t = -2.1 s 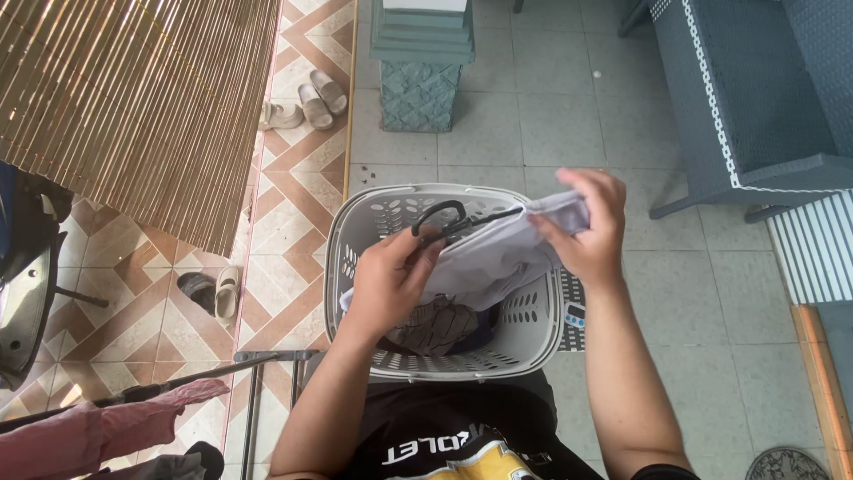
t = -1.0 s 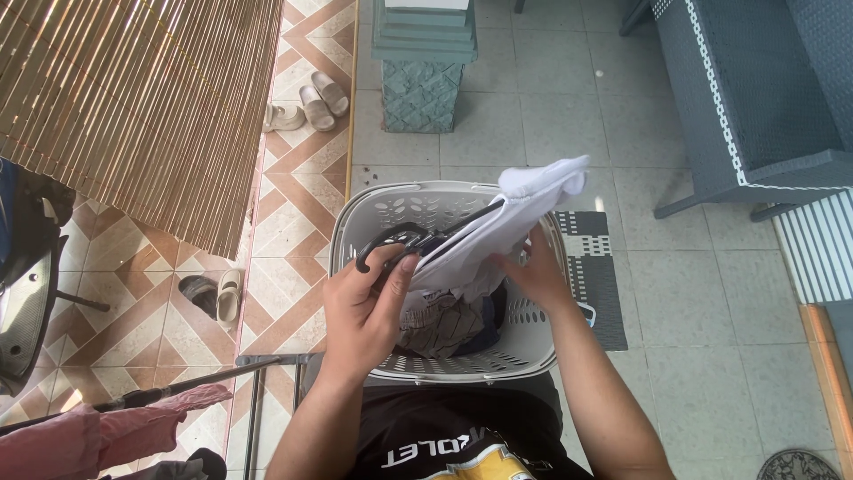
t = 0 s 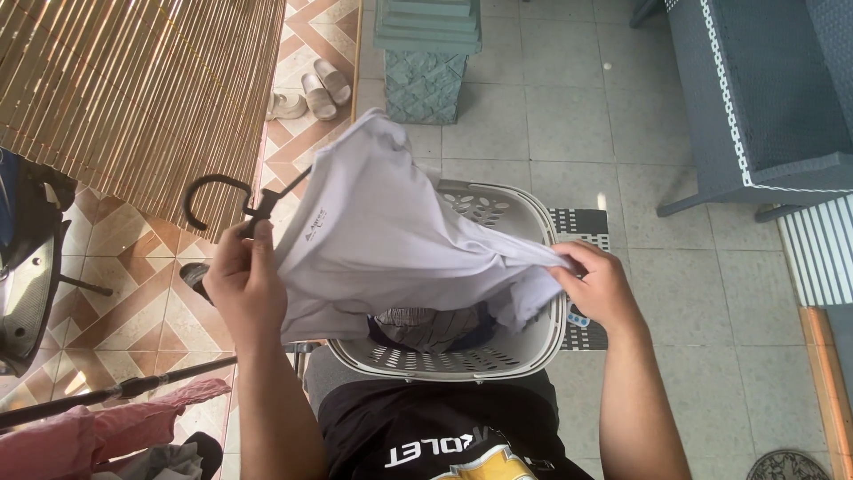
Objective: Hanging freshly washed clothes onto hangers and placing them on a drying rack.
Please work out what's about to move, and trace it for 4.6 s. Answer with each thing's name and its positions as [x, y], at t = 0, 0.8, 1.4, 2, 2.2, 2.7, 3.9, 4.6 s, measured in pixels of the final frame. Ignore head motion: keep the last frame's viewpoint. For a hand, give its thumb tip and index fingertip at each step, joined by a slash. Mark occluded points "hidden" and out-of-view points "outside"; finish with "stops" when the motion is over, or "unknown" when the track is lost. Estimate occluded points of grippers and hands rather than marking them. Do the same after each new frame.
white T-shirt: [393, 240] [420, 253] [426, 244] [463, 269] [469, 272] [450, 272] [534, 235] [525, 198]
black plastic hanger: [264, 207] [351, 229] [370, 230] [474, 275] [477, 264] [497, 257] [659, 156] [697, 122]
left hand: [260, 225]/[263, 228] [350, 247]/[345, 239] [370, 246]/[366, 235] [461, 301]/[463, 283] [455, 274]/[448, 252] [410, 246]/[394, 226] [416, 260]/[421, 259] [363, 209]/[380, 221]
right hand: [549, 267]/[549, 251] [547, 267]/[543, 250] [544, 267]/[533, 249] [509, 286]/[498, 266] [526, 278]/[516, 260] [520, 288]/[519, 281] [673, 194]/[682, 185] [701, 170]/[703, 159]

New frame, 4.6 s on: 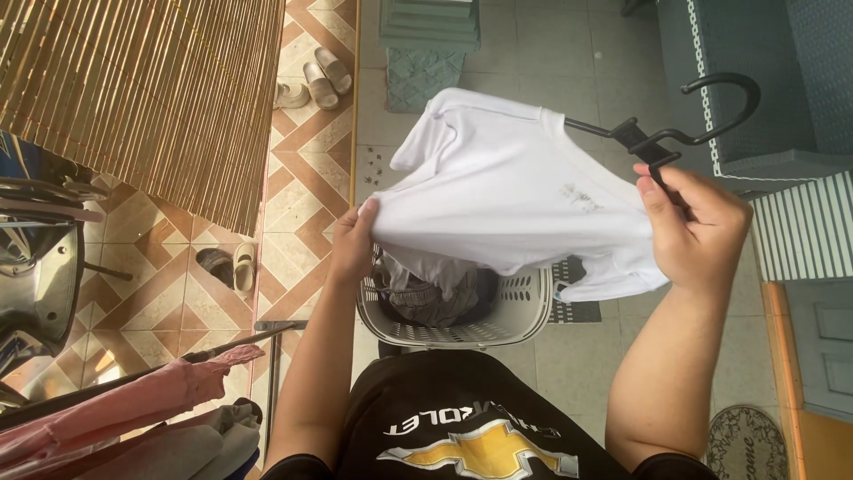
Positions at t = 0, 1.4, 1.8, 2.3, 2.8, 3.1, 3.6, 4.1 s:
white T-shirt: [513, 197] [486, 239] [489, 233] [487, 246] [485, 235] [492, 237] [489, 239] [479, 232]
black plastic hanger: [642, 144] [458, 183] [462, 184] [476, 203] [512, 189] [535, 197] [533, 193] [488, 162]
left hand: [375, 204]/[389, 214] [454, 193]/[451, 189] [458, 196]/[458, 189] [468, 213]/[468, 208] [430, 200]/[434, 188] [422, 206]/[436, 190] [437, 203]/[438, 188] [393, 178]/[383, 160]
right hand: [645, 180]/[647, 172] [564, 202]/[563, 192] [570, 202]/[571, 196] [539, 226]/[549, 193] [550, 215]/[551, 207] [567, 220]/[566, 207] [562, 223]/[561, 211] [555, 223]/[561, 223]

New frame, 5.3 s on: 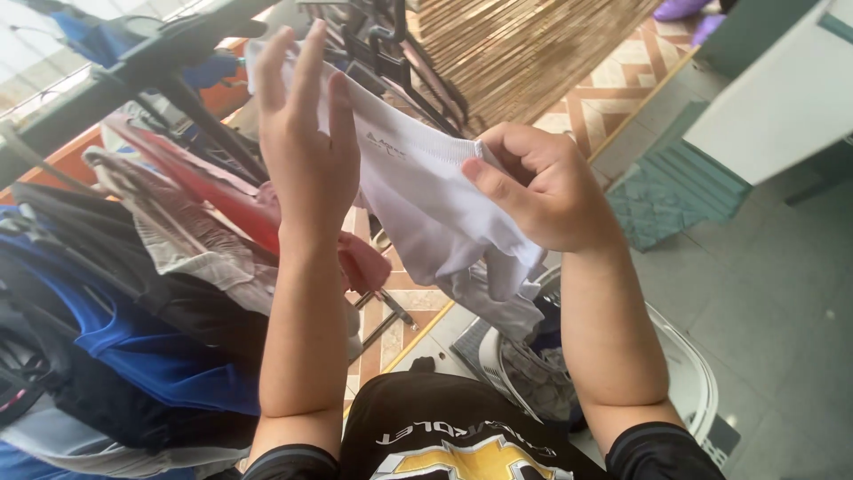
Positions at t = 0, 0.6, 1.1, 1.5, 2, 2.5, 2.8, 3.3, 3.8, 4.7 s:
white T-shirt: [433, 200] [372, 187] [365, 193] [370, 198] [333, 153] [360, 154] [408, 193] [377, 199] [315, 158] [308, 167]
black plastic hanger: [393, 73] [276, 27] [253, 39] [247, 37] [249, 29] [293, 27] [341, 79] [279, 84] [190, 39] [178, 50]
pink garment on hanger: [240, 207] [240, 207] [240, 207] [240, 207] [308, 220] [292, 217] [305, 237] [312, 228] [307, 232] [306, 232]
left hand: [334, 78]/[315, 28] [285, 45]/[246, 19] [265, 53]/[232, 36] [260, 52]/[227, 35] [198, 106]/[154, 102] [166, 112]/[158, 110] [168, 115]/[164, 118] [171, 112]/[155, 114] [152, 113]/[134, 104] [147, 103]/[132, 99]
right hand: [472, 172]/[473, 175] [332, 106]/[331, 111] [297, 104]/[303, 108] [297, 99]/[300, 105] [309, 98]/[308, 96] [359, 111]/[358, 110] [416, 152]/[411, 146] [357, 155]/[352, 152] [246, 128]/[250, 123] [220, 130]/[226, 120]

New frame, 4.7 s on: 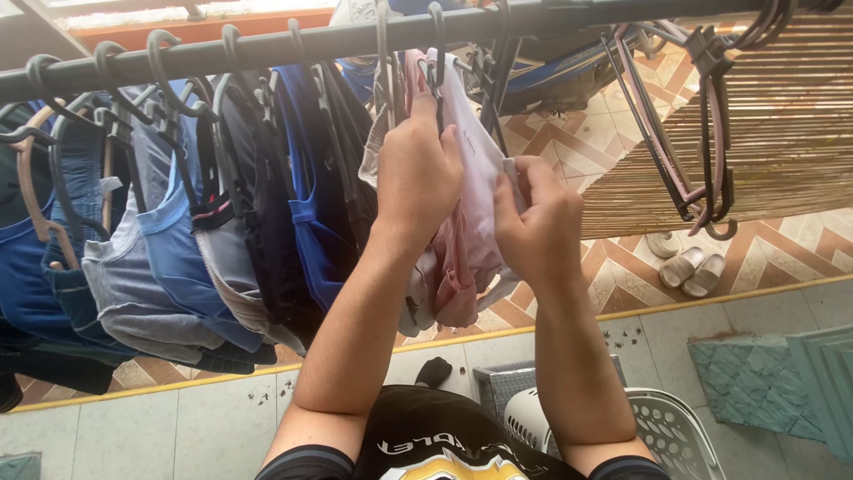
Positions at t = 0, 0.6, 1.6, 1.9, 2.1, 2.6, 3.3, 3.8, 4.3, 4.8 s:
white T-shirt: [477, 200] [442, 218] stops
black plastic hanger: [489, 83] [500, 100] [500, 100] [500, 100] [500, 100] [500, 100] hidden hidden hidden hidden
black plastic hanger: hidden hidden [693, 128] [690, 132] [694, 130] [734, 152] [763, 389] outside outside outside
royal blue shorts: hidden hidden [668, 441] [668, 441] [668, 441] [668, 441] [668, 441] [668, 441] [668, 441] [665, 418]
pink garment on hanger: [450, 260] [437, 230] stops
left hand: [451, 124]/[438, 114] [524, 152]/[511, 141] [697, 125]/[692, 123] [687, 120]/[677, 123] [699, 122]/[691, 125] [744, 157]/[736, 155] [719, 382]/[722, 373] [651, 402]/[657, 387] [602, 403]/[610, 399] [597, 413]/[606, 424]
right hand: [502, 176]/[507, 167] [638, 177]/[648, 172] [705, 143]/[703, 126] [712, 137]/[705, 122] [722, 133]/[715, 116] [836, 156]/[839, 136] [778, 414]/[774, 405] outside/[760, 473] [739, 475]/[740, 461] [733, 479]/[732, 462]

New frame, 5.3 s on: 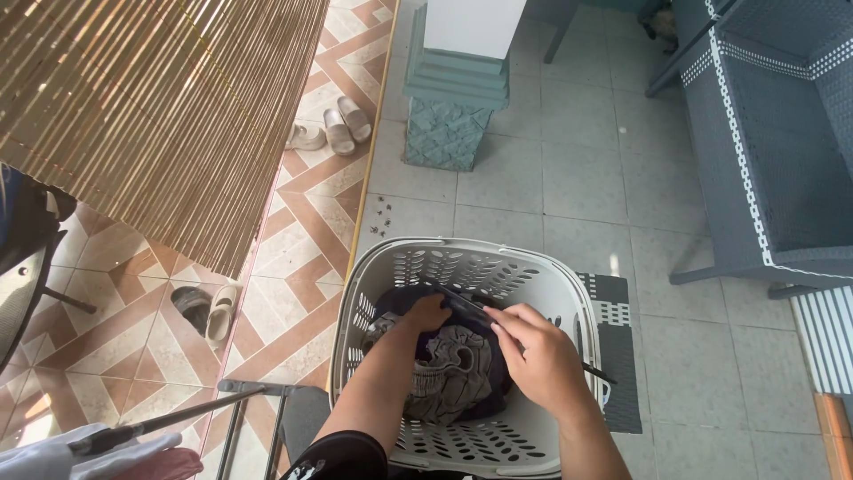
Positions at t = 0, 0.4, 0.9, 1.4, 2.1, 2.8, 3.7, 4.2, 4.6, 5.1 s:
black plastic hanger: [504, 324] [518, 304] [494, 309] [503, 315] [517, 315] [619, 300] [527, 301] [541, 311] [508, 324] [532, 317]
royal blue shorts: [446, 309] [441, 322] [470, 364] [513, 391] [533, 417] [596, 454] [520, 473] [514, 447] [420, 442] [506, 425]
left hand: [447, 312]/[441, 302] [447, 295]/[435, 285] [449, 342]/[449, 317] [438, 339]/[423, 325] [486, 336]/[472, 310] [415, 264]/[390, 242] [485, 360]/[485, 337] [465, 354]/[464, 341] [502, 370]/[504, 338] [470, 322]/[461, 303]
right hand: [495, 329]/[486, 312] [518, 312]/[518, 298] [499, 341]/[500, 313] [501, 354]/[513, 320] [474, 381]/[499, 320] [578, 355]/[610, 300] [501, 356]/[516, 319] [510, 345]/[525, 327] [466, 363]/[478, 330] [488, 341]/[517, 322]

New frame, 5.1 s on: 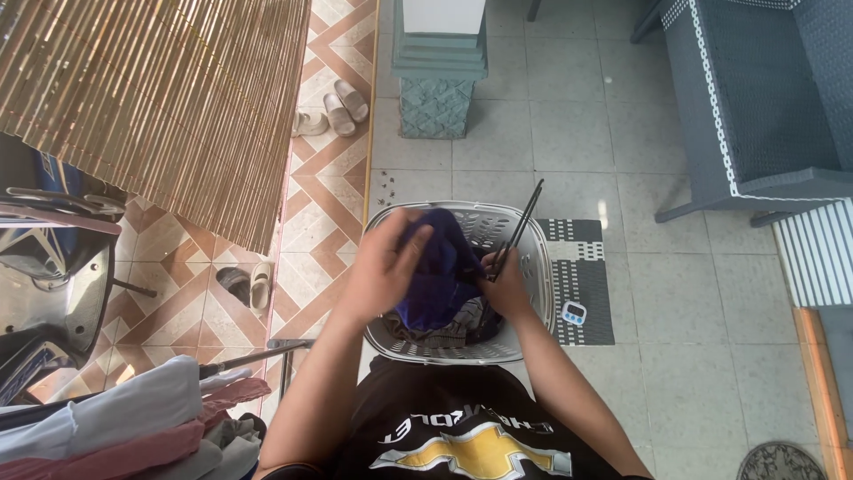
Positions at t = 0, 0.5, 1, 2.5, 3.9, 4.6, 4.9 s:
black plastic hanger: [507, 251] [598, 218] [553, 238] [579, 263] [490, 268] [496, 269] [502, 267]
royal blue shorts: [437, 271] [462, 271] [447, 272] [446, 292] [460, 297] [461, 289] [464, 286]
left hand: [429, 232]/[422, 221] [358, 263]/[386, 246] [384, 252]/[402, 233] [431, 249]/[430, 237] [446, 284]/[450, 269] [450, 279]/[451, 263] [454, 278]/[457, 262]
right hand: [472, 274]/[495, 257] [575, 244]/[582, 230] [537, 271]/[545, 250] [583, 268]/[583, 258] [483, 279]/[479, 272] [488, 277]/[486, 271] [494, 275]/[491, 269]

